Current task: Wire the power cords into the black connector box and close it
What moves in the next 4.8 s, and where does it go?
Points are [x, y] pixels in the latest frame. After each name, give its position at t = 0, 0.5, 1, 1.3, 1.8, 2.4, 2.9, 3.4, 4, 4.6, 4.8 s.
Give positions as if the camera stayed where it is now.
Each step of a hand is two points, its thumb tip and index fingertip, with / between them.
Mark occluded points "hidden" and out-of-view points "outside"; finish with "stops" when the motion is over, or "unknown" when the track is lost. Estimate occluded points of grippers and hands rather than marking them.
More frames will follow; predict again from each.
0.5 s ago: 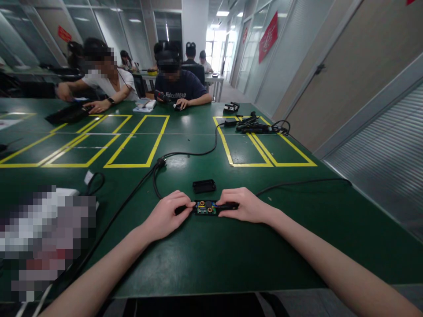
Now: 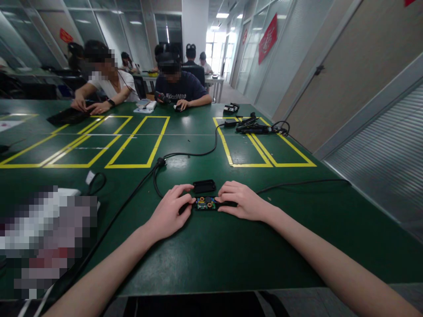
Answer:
black power cord with inline circuit board: [206, 203] [206, 203] [207, 205] [208, 207] [208, 206] [208, 206] [208, 207] [206, 209] [209, 214] [207, 209] [208, 210]
black connector box base: [207, 206] [208, 207] [209, 209] [209, 210] [209, 210] [209, 210] [208, 210] [206, 213] [209, 216] [207, 212] [208, 212]
black connector box lid: [204, 186] [205, 187] [206, 191] [207, 193] [208, 194] [208, 195] [208, 204] [206, 206] [209, 211] [207, 206] [208, 207]
left hand: [189, 205]/[193, 208] [195, 212]/[197, 208] [196, 213]/[202, 204] [197, 212]/[204, 205] [194, 212]/[195, 197] [194, 211]/[198, 187] [196, 216]/[198, 203] [198, 215]/[200, 205] [208, 219]/[204, 211] [203, 214]/[208, 200] [203, 214]/[207, 203]
right hand: [217, 210]/[219, 207] [215, 197]/[209, 189] [217, 195]/[216, 190] [218, 195]/[214, 189] [217, 196]/[212, 188] [217, 198]/[212, 194] [216, 205]/[212, 203] [210, 215]/[206, 204] [210, 220]/[210, 212] [210, 215]/[206, 206] [209, 215]/[205, 206]

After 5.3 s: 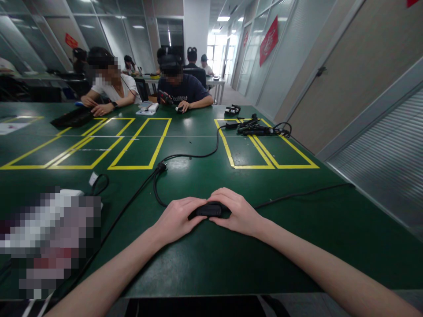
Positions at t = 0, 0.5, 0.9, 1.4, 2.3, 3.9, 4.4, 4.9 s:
black power cord with inline circuit board: [210, 210] [210, 212] [212, 209] [217, 215] [290, 150] [287, 160] [290, 161] [290, 162]
black connector box base: [210, 213] [210, 214] [212, 211] [217, 217] [289, 152] [286, 164] stops
black connector box lid: [210, 208] [210, 209] [212, 206] [217, 212] [291, 148] [290, 156] [293, 160] [293, 160]
left hand: [204, 216]/[210, 204] [204, 216]/[210, 205] [204, 213]/[211, 203] [209, 219]/[215, 205] [201, 221]/[213, 211] [203, 226]/[212, 221] stops
right hand: [211, 215]/[208, 207] [212, 214]/[209, 208] [212, 219]/[207, 203] [221, 223]/[221, 211] [283, 152]/[293, 157] [292, 161]/[294, 157] [284, 162]/[298, 153] [284, 165]/[287, 160]

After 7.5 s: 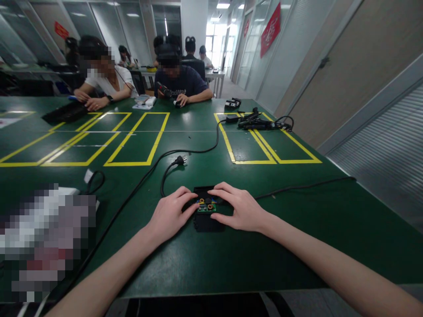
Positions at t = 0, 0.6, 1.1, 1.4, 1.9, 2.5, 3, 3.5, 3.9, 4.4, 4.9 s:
black power cord with inline circuit board: [206, 206] [206, 205] [206, 204] [205, 201] [207, 208] [207, 216] [206, 209] stops
black connector box base: [209, 225] [209, 223] [208, 219] [207, 218] [207, 218] [207, 219] [206, 213] stops
left hand: [196, 203]/[198, 199] [195, 202]/[197, 195] [196, 211]/[197, 195] [189, 199]/[195, 196] [188, 203]/[193, 205] [189, 214]/[192, 216] [188, 209]/[192, 211] [190, 209]/[191, 215] [189, 198]/[191, 190] [198, 219]/[200, 203] [198, 218]/[198, 204]
right hand: [211, 216]/[206, 194] [217, 220]/[209, 192] [215, 215]/[210, 193] [223, 202]/[218, 193] [228, 206]/[227, 209] [225, 214]/[225, 216] [221, 213]/[219, 208] [221, 214]/[221, 214] [221, 193]/[217, 193] [215, 197]/[217, 192] [213, 198]/[212, 192]

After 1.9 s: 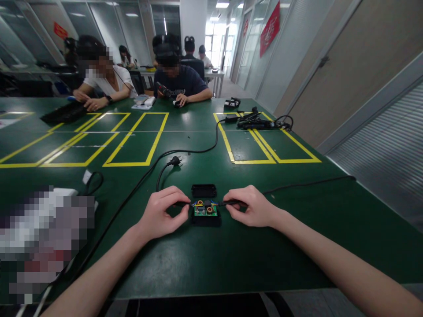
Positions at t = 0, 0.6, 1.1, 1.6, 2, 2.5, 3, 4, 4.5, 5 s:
black connector box lid: [204, 190] [204, 190] [204, 190] [204, 190] [204, 190] [206, 195] [206, 197] [205, 197] [205, 208] [206, 206]
left hand: [187, 204]/[191, 206] [188, 214]/[191, 216] [187, 210]/[191, 212] [189, 210]/[190, 215] [188, 198]/[190, 190] [197, 219]/[199, 203] [197, 219]/[197, 205] [195, 217]/[197, 208] [193, 224]/[197, 206] [198, 217]/[201, 206]
right hand: [227, 206]/[226, 209] [224, 214]/[224, 216] [220, 213]/[218, 208] [220, 214]/[221, 214] [220, 193]/[216, 193] [214, 197]/[216, 193] [212, 198]/[212, 192] [214, 198]/[212, 197] [217, 211]/[215, 210] [212, 219]/[202, 204]

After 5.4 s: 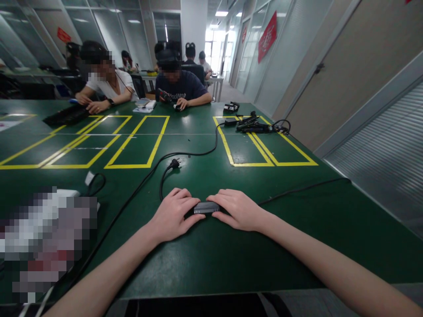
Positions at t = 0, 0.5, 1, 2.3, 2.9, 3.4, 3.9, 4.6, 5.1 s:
black power cord with inline circuit board: [207, 208] [208, 210] [208, 213] [210, 213] [211, 214] [227, 189] [257, 174] [286, 159] [287, 162]
black connector box base: [207, 210] [208, 213] [208, 215] [210, 216] [211, 216] [227, 192] [257, 175] [285, 160] [284, 163]
black connector box lid: [207, 205] [208, 209] [208, 211] [210, 211] [211, 212] [227, 187] [258, 171] [287, 156] [292, 161]
left hand: [204, 215]/[201, 207] [204, 216]/[209, 204] [203, 217]/[208, 210] [203, 215]/[207, 210] [203, 215]/[209, 210] [200, 210]/[210, 203] [202, 218]/[209, 222] [204, 220]/[209, 226] [205, 223]/[209, 228]
right hand: [211, 215]/[206, 204] [212, 215]/[209, 208] [214, 215]/[210, 210] [214, 215]/[210, 211] [213, 218]/[208, 208] [229, 197]/[229, 189] unknown

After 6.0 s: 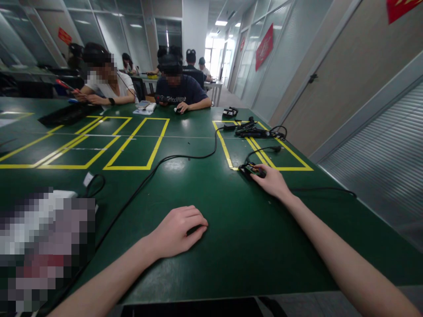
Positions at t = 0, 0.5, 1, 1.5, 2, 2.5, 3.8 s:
black power cord with inline circuit board: [254, 171] [213, 215] [212, 209] [212, 214] [207, 208] [205, 205] [206, 197]
black connector box base: [247, 173] [213, 228] [212, 227] [214, 229] [208, 223] [207, 218] [207, 214]
black connector box lid: [254, 167] [209, 205] [206, 198] [210, 194] [204, 194] [203, 192] [204, 187]
left hand: [205, 227]/[208, 231] [203, 224]/[209, 206] [203, 226]/[206, 192] [200, 215]/[200, 211] [195, 206]/[198, 202] [192, 204]/[195, 194] [187, 197]/[191, 197]
right hand: [251, 175]/[252, 170] [216, 221]/[206, 210] [216, 216]/[207, 205] [219, 222]/[212, 198] [213, 218]/[205, 203] [215, 210]/[206, 200] [224, 199]/[219, 199]

